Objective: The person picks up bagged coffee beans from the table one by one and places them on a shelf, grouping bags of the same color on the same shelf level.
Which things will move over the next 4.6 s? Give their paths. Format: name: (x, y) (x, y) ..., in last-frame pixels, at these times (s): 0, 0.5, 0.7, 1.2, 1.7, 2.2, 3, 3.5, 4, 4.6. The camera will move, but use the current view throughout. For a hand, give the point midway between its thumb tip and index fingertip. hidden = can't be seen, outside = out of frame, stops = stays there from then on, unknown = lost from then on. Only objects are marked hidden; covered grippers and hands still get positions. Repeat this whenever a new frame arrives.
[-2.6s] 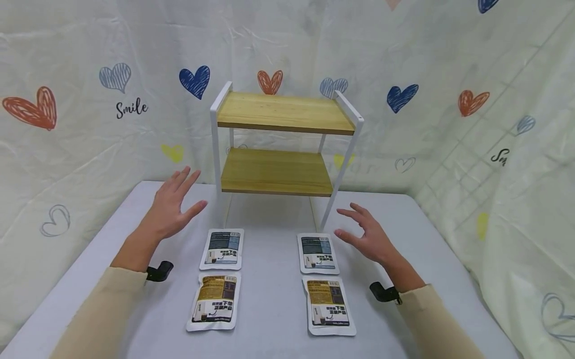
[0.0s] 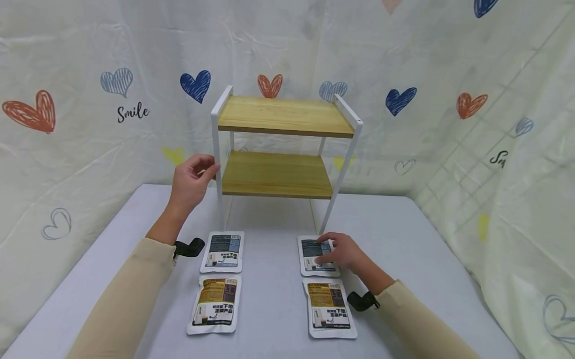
white coffee bag with blue label: (318, 256) (318, 256) (318, 256) (319, 256) (318, 256) (319, 256) (318, 253) (319, 249) (320, 245) (320, 239)
right hand: (324, 252) (324, 253) (324, 252) (324, 252) (325, 252) (325, 253) (325, 249) (327, 245) (329, 239) (330, 234)

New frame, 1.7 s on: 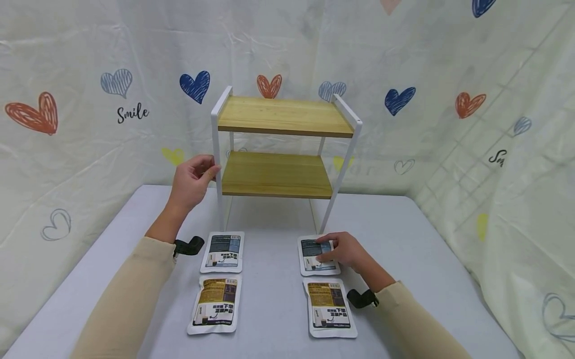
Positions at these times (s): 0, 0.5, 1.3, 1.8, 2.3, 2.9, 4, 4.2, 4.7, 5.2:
white coffee bag with blue label: (318, 255) (319, 256) (318, 253) (319, 249) (319, 244) (319, 238) (323, 218) (324, 213) (323, 203) (324, 189)
right hand: (324, 252) (324, 252) (325, 248) (327, 244) (329, 239) (329, 233) (336, 213) (336, 209) (336, 198) (336, 182)

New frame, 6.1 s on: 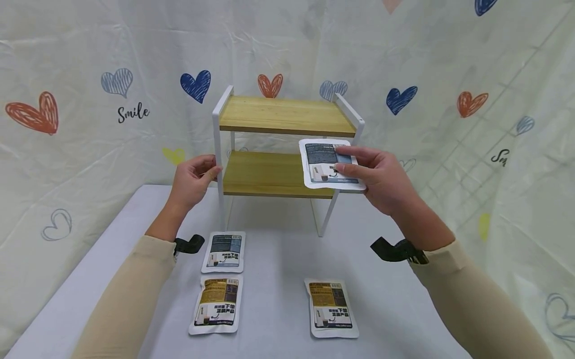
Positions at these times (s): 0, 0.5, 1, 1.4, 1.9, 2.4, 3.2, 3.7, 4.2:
white coffee bag with blue label: (330, 163) (329, 148) (327, 141) (324, 136) (324, 132) (325, 130) (323, 122) stops
right hand: (343, 154) (342, 140) (341, 134) (339, 135) (338, 135) (339, 131) (339, 126) stops

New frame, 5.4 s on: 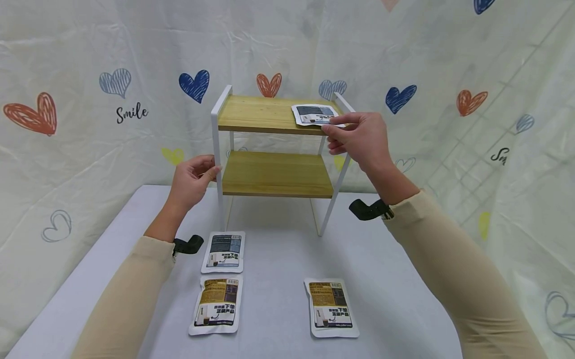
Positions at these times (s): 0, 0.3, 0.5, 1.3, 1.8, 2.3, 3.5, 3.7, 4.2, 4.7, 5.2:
right hand: (333, 123) (333, 123) (334, 122) (339, 136) (324, 166) (303, 192) (254, 238) (251, 241) (243, 249) (239, 250) (237, 252)

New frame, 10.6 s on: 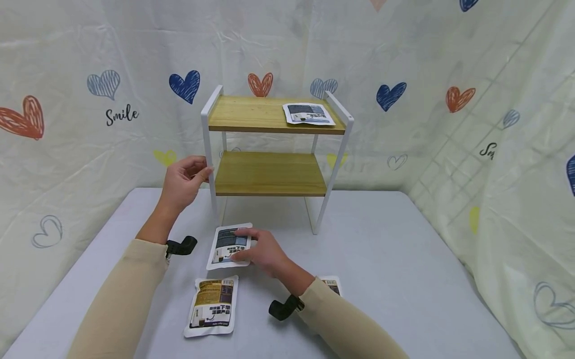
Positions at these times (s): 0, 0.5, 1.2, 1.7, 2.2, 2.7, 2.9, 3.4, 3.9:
white coffee bag with blue label: (230, 246) (235, 245) (243, 243) (250, 240) (256, 235) (260, 232) (260, 230) (261, 224) (263, 215)
right hand: (239, 246) (245, 243) (255, 242) (262, 239) (269, 235) (272, 231) (273, 229) (273, 223) (274, 214)

